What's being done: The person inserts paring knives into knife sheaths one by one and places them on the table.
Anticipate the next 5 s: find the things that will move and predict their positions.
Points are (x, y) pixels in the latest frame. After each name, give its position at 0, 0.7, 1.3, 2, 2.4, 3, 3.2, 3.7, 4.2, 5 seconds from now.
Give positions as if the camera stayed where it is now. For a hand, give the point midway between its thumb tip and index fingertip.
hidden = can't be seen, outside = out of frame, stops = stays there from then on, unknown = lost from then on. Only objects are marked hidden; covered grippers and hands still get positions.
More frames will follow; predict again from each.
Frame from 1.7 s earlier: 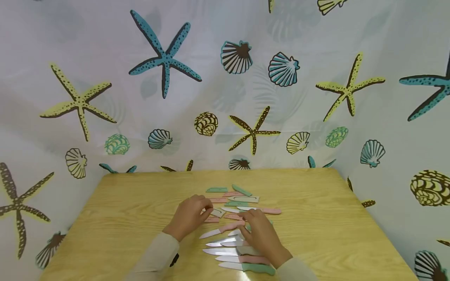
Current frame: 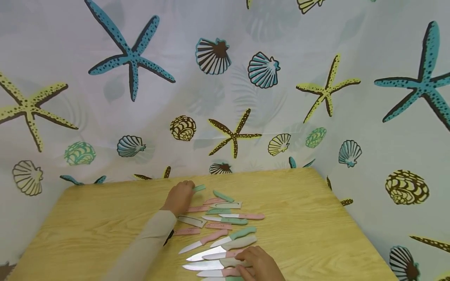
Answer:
green knife sheath: (198, 189) (195, 206) (202, 221) (200, 223) (200, 223) (195, 223) (193, 223) (193, 223) (193, 222) (207, 223)
green-handled paring knife: (234, 236) (234, 236) (234, 236) (232, 235) (232, 234) (238, 225) (239, 222) (234, 221) (231, 222) (222, 224)
left hand: (197, 189) (196, 204) (202, 217) (200, 221) (200, 221) (195, 220) (194, 220) (194, 220) (194, 218) (204, 220)
right hand: (237, 256) (241, 226) (232, 229) (234, 230) (235, 229) (240, 220) (242, 218) (236, 217) (233, 219) (223, 219)

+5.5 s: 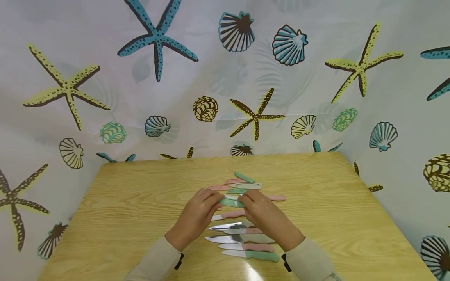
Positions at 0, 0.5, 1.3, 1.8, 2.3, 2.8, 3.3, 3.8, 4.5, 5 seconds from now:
green knife sheath: (228, 202) (249, 186) (295, 202) stops
green-handled paring knife: (240, 205) (262, 198) (299, 216) stops
green knife sheath: (244, 177) (244, 177) (244, 177) (244, 177) (244, 177) (244, 177) (251, 178) (249, 177) (249, 177) (241, 166)
left hand: (225, 199) (218, 190) (211, 195) (211, 196) (235, 178) (249, 173) (247, 178) (246, 178) (245, 177) (240, 168)
right hand: (242, 201) (264, 199) (299, 217) (300, 217) (293, 210) (284, 212) (281, 210) (275, 212) (275, 215) (268, 209)

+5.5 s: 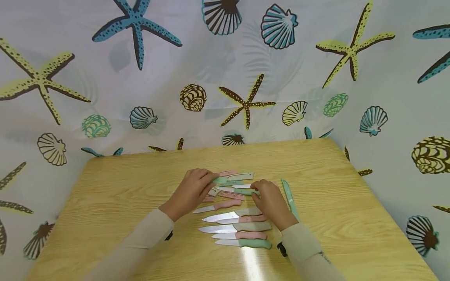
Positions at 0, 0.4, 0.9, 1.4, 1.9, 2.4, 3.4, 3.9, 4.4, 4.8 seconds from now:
green knife sheath: (219, 180) (204, 192) (200, 198) (197, 204) (200, 203) (203, 199) (202, 203) (203, 204) (205, 207) (216, 211)
green-handled paring knife: (238, 190) (238, 190) (238, 190) (237, 194) (239, 192) (246, 190) (242, 213) (240, 213) (235, 213) (233, 216)
left hand: (218, 178) (203, 189) (201, 195) (200, 198) (202, 197) (204, 195) (203, 198) (203, 198) (205, 202) (212, 205)
right hand: (251, 189) (249, 189) (250, 188) (247, 192) (248, 193) (255, 192) (254, 215) (253, 214) (248, 214) (239, 214)

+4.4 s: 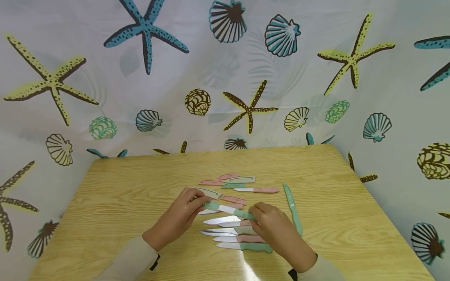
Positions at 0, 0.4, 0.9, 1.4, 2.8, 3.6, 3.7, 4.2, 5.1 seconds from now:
green knife sheath: (211, 205) (222, 209) (223, 210) (251, 195) (297, 196) stops
green-handled paring knife: (239, 213) (237, 216) (238, 217) (269, 211) (302, 210) stops
left hand: (209, 202) (217, 205) (218, 206) (219, 195) (217, 197) (238, 181) (236, 182) (232, 186) (232, 184)
right hand: (251, 214) (243, 215) (242, 217) (273, 214) (303, 212) (282, 234) (279, 236) (273, 238) (271, 243)

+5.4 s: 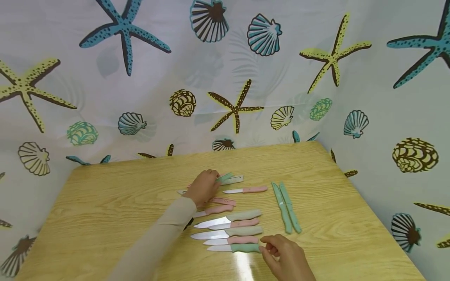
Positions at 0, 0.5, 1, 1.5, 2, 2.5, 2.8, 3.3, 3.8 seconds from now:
green knife sheath: (224, 178) (209, 183) (199, 211) (197, 217) (197, 219) (196, 219) (191, 213) (189, 212) (191, 217)
green-handled paring knife: (236, 247) (236, 247) (236, 247) (233, 246) (233, 249) (232, 251) (235, 242) (243, 219) (239, 222)
left hand: (221, 179) (207, 185) (198, 210) (198, 216) (198, 217) (197, 218) (194, 213) stops
right hand: (258, 240) (248, 239) (240, 239) (238, 242) (239, 245) (239, 248) (243, 240) (249, 221) (246, 222)

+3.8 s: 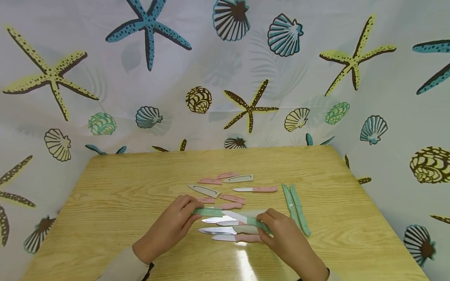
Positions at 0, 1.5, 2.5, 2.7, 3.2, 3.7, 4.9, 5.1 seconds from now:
green knife sheath: (208, 212) (220, 224) (279, 192) (298, 188) (303, 194) stops
green-handled paring knife: (251, 221) (238, 229) (295, 205) (310, 203) (310, 209) (308, 209) stops
left hand: (205, 208) (219, 217) (210, 205) (207, 205) (204, 204) (206, 202) (204, 193) (207, 189)
right hand: (258, 222) (240, 229) (296, 207) (310, 206) (311, 214) (309, 214) (300, 206) (289, 209)

